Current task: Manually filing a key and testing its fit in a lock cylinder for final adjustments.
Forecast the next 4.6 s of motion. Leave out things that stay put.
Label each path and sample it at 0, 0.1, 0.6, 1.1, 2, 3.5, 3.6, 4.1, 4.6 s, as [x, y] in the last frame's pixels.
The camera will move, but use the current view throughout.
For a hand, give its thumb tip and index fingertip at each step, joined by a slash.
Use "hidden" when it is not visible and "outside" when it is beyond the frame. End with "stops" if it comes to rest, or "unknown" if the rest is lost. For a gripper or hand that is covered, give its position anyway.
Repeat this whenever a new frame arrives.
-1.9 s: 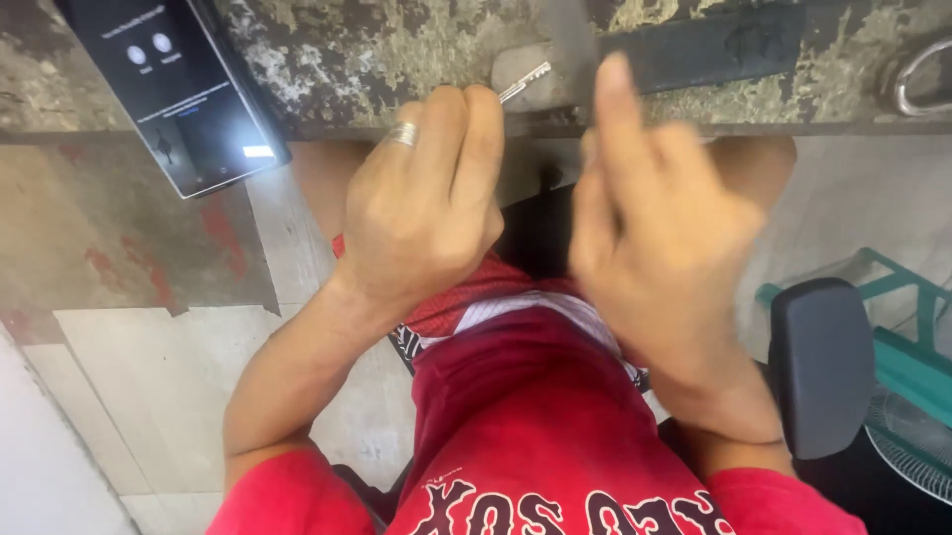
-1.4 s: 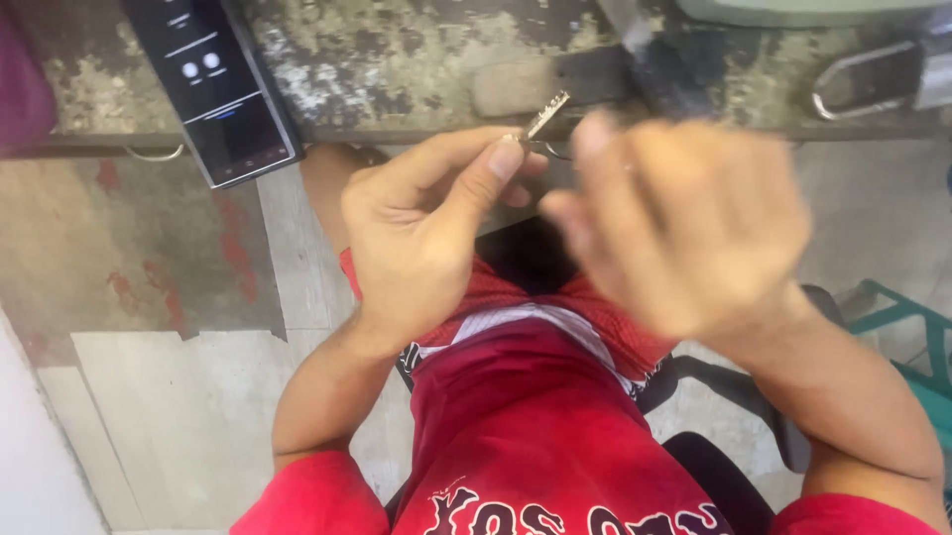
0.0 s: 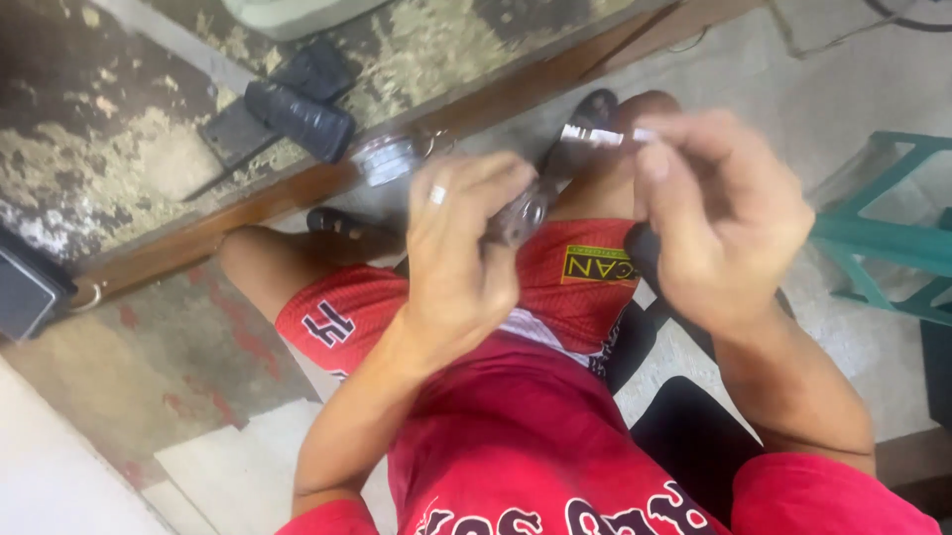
small metal key: [607, 137] [549, 202] [420, 270] [358, 268] [363, 261] [370, 298] [368, 298] [379, 305] [386, 308]
silver padlock: [521, 215] [487, 237] [388, 271] [346, 274] [374, 272] [369, 301] [366, 302] [363, 306] [377, 300]
left hand: [487, 218]/[523, 181] [489, 239]/[494, 205] [360, 249]/[379, 234] [316, 266]/[326, 243] [373, 265]/[370, 245] [363, 288]/[365, 265] [361, 292]/[358, 267] [379, 302]/[363, 267] [377, 294]/[374, 269]
right hand: [654, 147]/[645, 131] [586, 210]/[586, 191] [446, 270]/[446, 269] [375, 267]/[383, 264] [377, 263]/[368, 258] [380, 311]/[372, 287] [378, 310]/[373, 286] [384, 323]/[381, 285] [380, 325]/[389, 295]

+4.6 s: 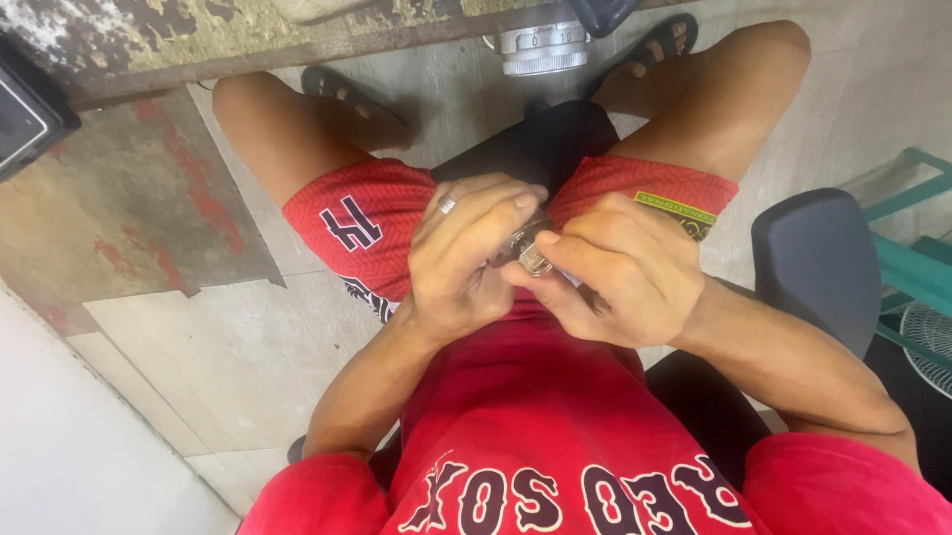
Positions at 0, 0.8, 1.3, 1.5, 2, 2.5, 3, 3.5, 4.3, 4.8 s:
small metal key: [533, 257] [512, 252] [514, 250] [517, 249] [514, 244] [517, 250] [525, 235] [553, 195] [560, 240] [557, 236]
silver padlock: [516, 242] [500, 238] [503, 236] [506, 240] [500, 246] [497, 251] [503, 233] [494, 212] [484, 251] [491, 252]
left hand: [524, 236]/[528, 202] [507, 218]/[513, 196] [500, 210]/[517, 194] [486, 207]/[519, 195] [507, 218]/[526, 208] [529, 260]/[526, 229] [521, 220]/[521, 200] [524, 213]/[510, 183] [532, 261]/[516, 218] [522, 246]/[512, 217]
right hand: [513, 274]/[547, 244] [504, 285]/[536, 243] [499, 270]/[533, 238] [513, 255]/[533, 235] [547, 251]/[522, 251] [546, 266]/[538, 263] [537, 237]/[532, 220] [590, 190]/[574, 179] [591, 240]/[581, 220] [584, 238]/[577, 218]

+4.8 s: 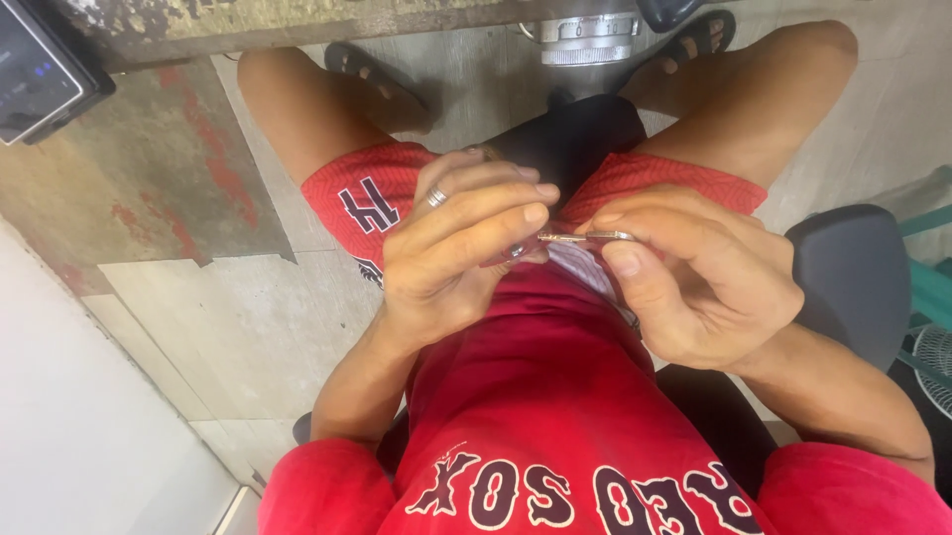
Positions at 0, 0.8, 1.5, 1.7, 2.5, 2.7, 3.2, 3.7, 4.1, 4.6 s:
small metal key: [586, 236] [580, 242] [578, 238] [571, 239] [564, 227] [566, 223] [556, 229] [544, 242] [515, 248] [516, 249]
silver padlock: [516, 248] [500, 237] [499, 226] [496, 222] [494, 207] [498, 201] [493, 203] [493, 216] [489, 225] [495, 230]
left hand: [548, 244]/[541, 213] [543, 248]/[524, 203] [535, 236]/[516, 197] [532, 235]/[508, 195] [528, 213]/[506, 175] [534, 208]/[509, 170] [530, 218]/[510, 177] [528, 236]/[520, 190] [516, 209]/[521, 187] [520, 206]/[528, 191]
right hand: [615, 241]/[608, 218] [613, 246]/[605, 222] [603, 240]/[603, 222] [598, 243]/[596, 221] [581, 232]/[582, 213] [584, 227]/[581, 210] [574, 236]/[574, 217] [567, 262]/[566, 233] [529, 263]/[531, 248] [536, 260]/[539, 248]

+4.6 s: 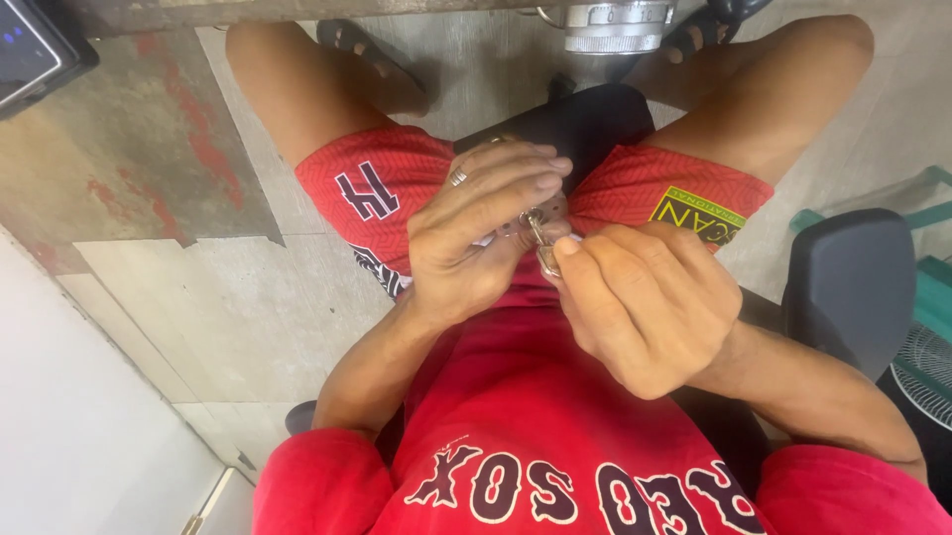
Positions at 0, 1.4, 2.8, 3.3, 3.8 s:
small metal key: [543, 248] [545, 154] [605, 295] [655, 290] [870, 140]
silver padlock: [516, 226] [520, 191] [569, 290] [608, 283] [568, 189]
left hand: [542, 201]/[556, 186] [566, 197]/[511, 87] [594, 305]/[594, 271] [623, 294]/[632, 257] [593, 206]/[588, 172]
right hand: [564, 260]/[568, 247] [551, 240]/[565, 123] [611, 310]/[624, 276] [676, 288]/[673, 287] outside/[939, 151]

